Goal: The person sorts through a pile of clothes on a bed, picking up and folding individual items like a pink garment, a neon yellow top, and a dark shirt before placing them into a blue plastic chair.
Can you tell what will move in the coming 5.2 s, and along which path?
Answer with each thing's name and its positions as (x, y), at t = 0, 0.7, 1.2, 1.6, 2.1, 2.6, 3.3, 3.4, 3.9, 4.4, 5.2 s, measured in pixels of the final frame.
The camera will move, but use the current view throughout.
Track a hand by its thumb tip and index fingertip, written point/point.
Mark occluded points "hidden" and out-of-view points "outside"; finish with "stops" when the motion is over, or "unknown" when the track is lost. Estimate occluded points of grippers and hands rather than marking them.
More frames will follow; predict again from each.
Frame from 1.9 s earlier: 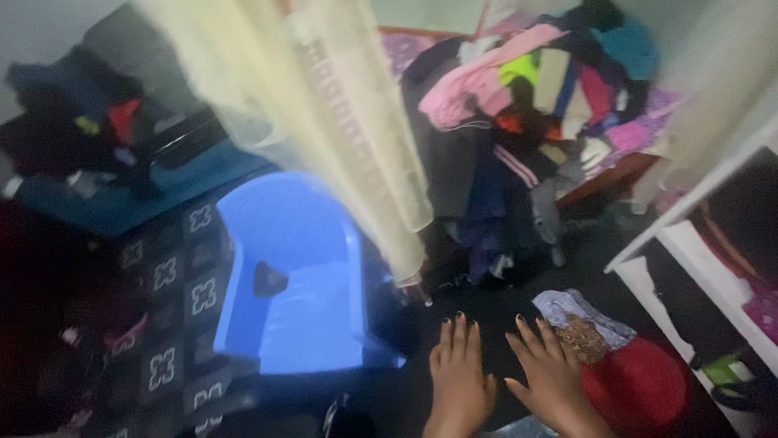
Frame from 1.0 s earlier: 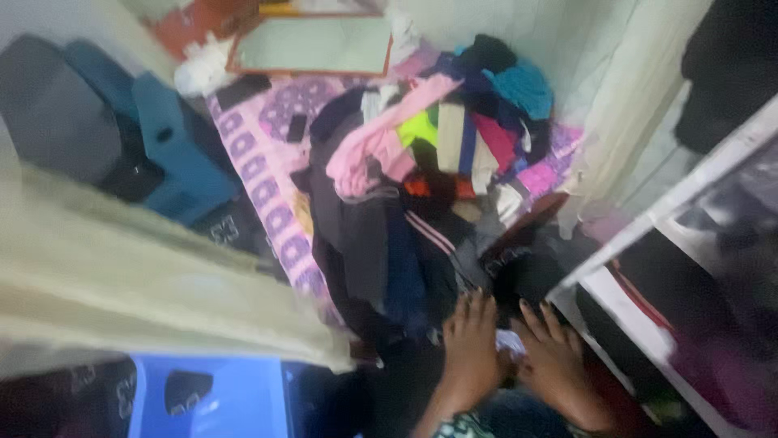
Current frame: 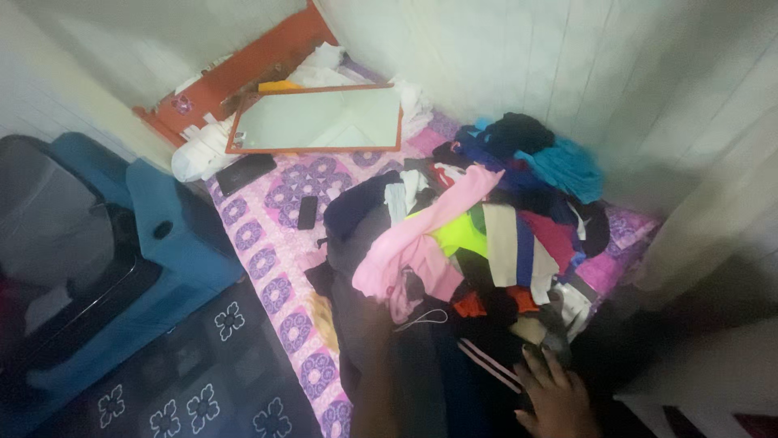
pink drawstring pants: (411, 249) (435, 349) outside outside outside hidden outside outside outside outside outside
left hand: (388, 289)/(382, 285) (403, 372)/(404, 357) outside outside outside outside outside outside outside outside outside
right hand: (518, 416)/(521, 369) (468, 414)/(450, 361) outside outside outside outside outside outside outside outside outside

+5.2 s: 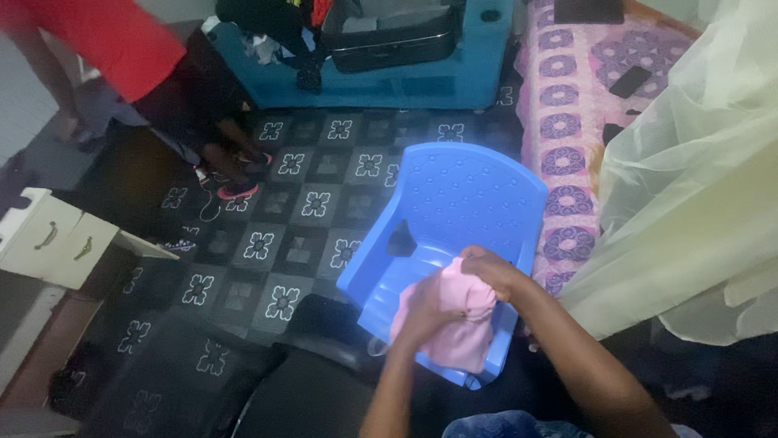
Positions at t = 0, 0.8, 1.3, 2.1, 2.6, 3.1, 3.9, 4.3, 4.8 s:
pink drawstring pants: (456, 316) (488, 326) (493, 300) (502, 321) (500, 315) (525, 345) (500, 325) (523, 328) (498, 343)
left hand: (445, 298)/(428, 278) (452, 252)/(463, 248) (416, 268)/(409, 268) (471, 296)/(483, 277) (444, 282)/(437, 276) (503, 317)/(495, 305) (453, 290)/(451, 278) (504, 306)/(490, 310) (474, 288)/(479, 286)
right hand: (462, 267)/(457, 262) (494, 293)/(493, 261) (557, 281)/(520, 248) (531, 277)/(542, 254) (557, 265)/(538, 255) (539, 298)/(535, 296) (531, 283)/(521, 273) (532, 267)/(514, 260) (502, 300)/(502, 290)

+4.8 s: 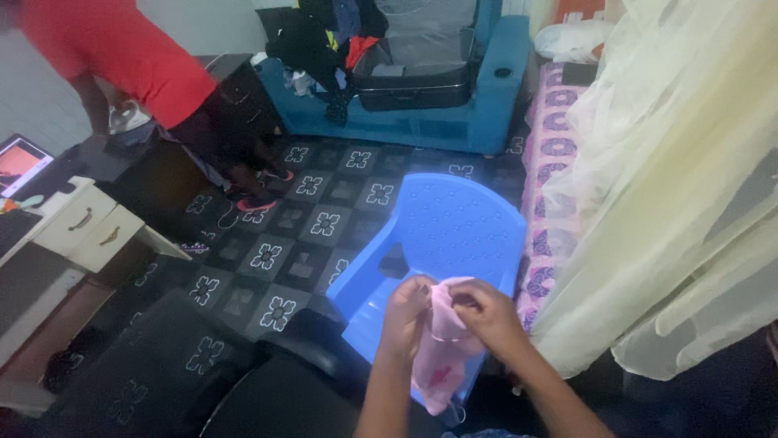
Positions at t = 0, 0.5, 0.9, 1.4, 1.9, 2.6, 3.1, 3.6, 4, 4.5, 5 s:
pink drawstring pants: (444, 343) (464, 334) (466, 334) (455, 331) (454, 324) (450, 333) (440, 322) (459, 321) (466, 316) (445, 326) (448, 348)
left hand: (428, 290)/(434, 290) (397, 293)/(394, 295) (468, 313)/(453, 306) (459, 311)/(448, 306) (431, 292)/(429, 286) (445, 301)/(443, 280) (406, 290)/(422, 279) (427, 300)/(427, 298) (465, 317)/(452, 305) (410, 294)/(413, 289) (437, 316)/(437, 315)
right hand: (454, 306)/(456, 297) (475, 284)/(481, 286) (483, 264)/(481, 271) (470, 271)/(462, 276) (485, 261)/(484, 266) (472, 281)/(469, 273) (474, 303)/(465, 292) (499, 276)/(481, 271) (493, 276)/(478, 265) (467, 293)/(480, 267) (458, 303)/(460, 287)

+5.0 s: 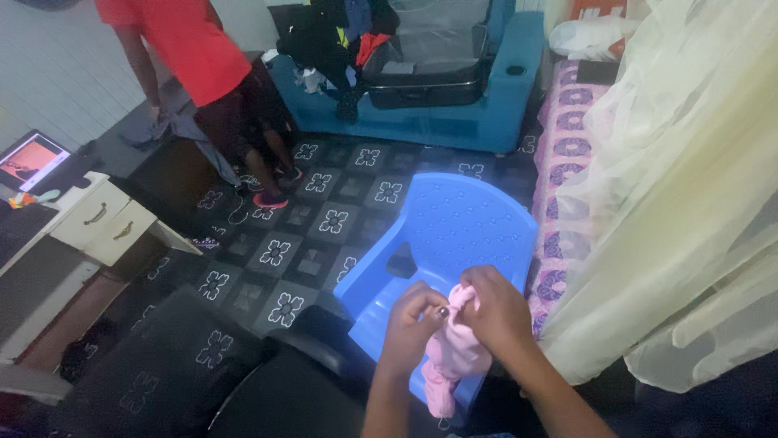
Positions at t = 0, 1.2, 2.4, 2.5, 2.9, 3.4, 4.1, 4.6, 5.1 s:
pink drawstring pants: (453, 348) (455, 336) (437, 308) (432, 300) (392, 255) (428, 300) (459, 312) (450, 326) (454, 319)
left hand: (443, 316)/(443, 315) (426, 298)/(426, 299) (415, 272)/(425, 264) (397, 254)/(407, 247) (313, 230)/(325, 208) (383, 274)/(385, 268) (418, 287)/(428, 280) (423, 277)/(428, 286) (420, 291)/(406, 284)
right hand: (464, 303)/(467, 287) (473, 282)/(473, 275) (455, 291)/(464, 253) (442, 314)/(455, 262) (435, 335)/(446, 316) (472, 250)/(458, 251) (492, 249)/(473, 252) (462, 287)/(464, 279) (477, 258)/(462, 260)

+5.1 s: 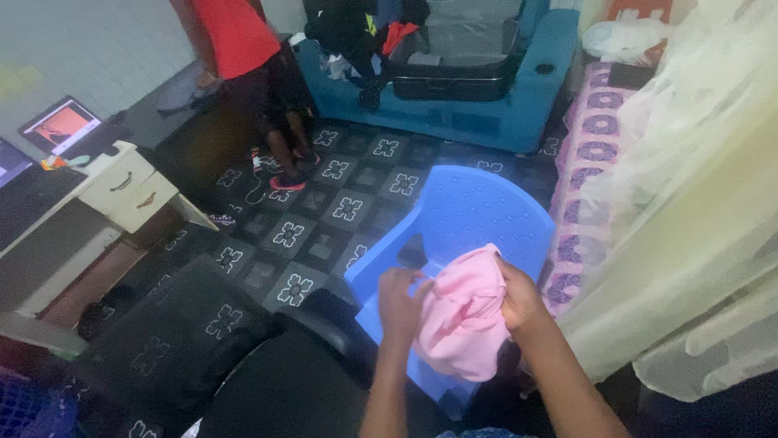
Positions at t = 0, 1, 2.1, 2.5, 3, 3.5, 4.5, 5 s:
pink drawstring pants: (466, 314) (453, 319) (455, 322) (451, 327) (478, 311) (461, 315) (472, 314) (459, 324)
left hand: (433, 282)/(420, 275) (420, 270)/(412, 268) (430, 263)/(441, 266) (436, 269)/(436, 276) (465, 289)/(454, 277) (434, 269)/(440, 280) (450, 282)/(448, 274) (419, 267)/(426, 279)
right hand: (493, 255)/(477, 256) (484, 275)/(482, 269) (461, 281)/(459, 274) (464, 292)/(458, 286) (487, 251)/(478, 251) (480, 270)/(495, 255) (484, 272)/(481, 257) (482, 296)/(471, 290)

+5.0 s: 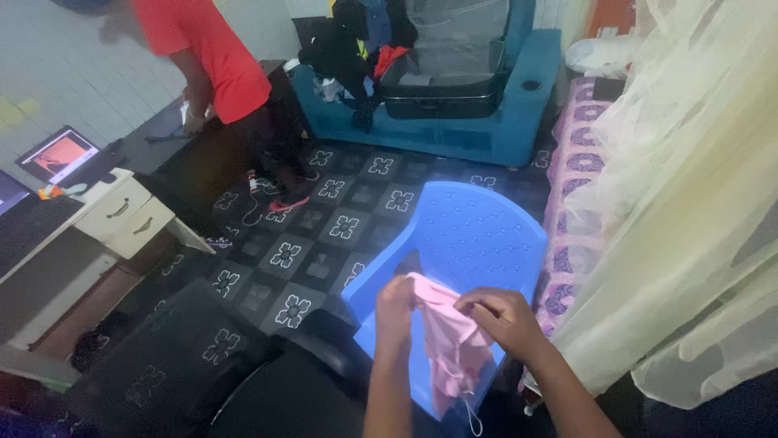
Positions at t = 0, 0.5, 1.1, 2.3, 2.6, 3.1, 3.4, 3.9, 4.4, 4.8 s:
pink drawstring pants: (452, 338) (454, 346) (472, 321) (460, 366) (460, 359) (499, 325) (482, 323) (441, 290) (466, 300) (465, 298)
left hand: (411, 282)/(418, 295) (452, 300)/(453, 312) (432, 291)/(436, 305) (480, 314)/(475, 319) (474, 319)/(463, 316) (477, 347)/(483, 330) (430, 305)/(431, 297) (426, 245)/(433, 241) (441, 308)/(440, 285) (424, 309)/(424, 289)
right hand: (473, 309)/(462, 303) (463, 320)/(454, 315) (500, 279)/(500, 269) (480, 325)/(475, 321) (481, 329)/(465, 318) (542, 296)/(526, 257) (532, 282)/(540, 271) (439, 315)/(458, 269) (478, 278)/(473, 248) (494, 288)/(491, 250)

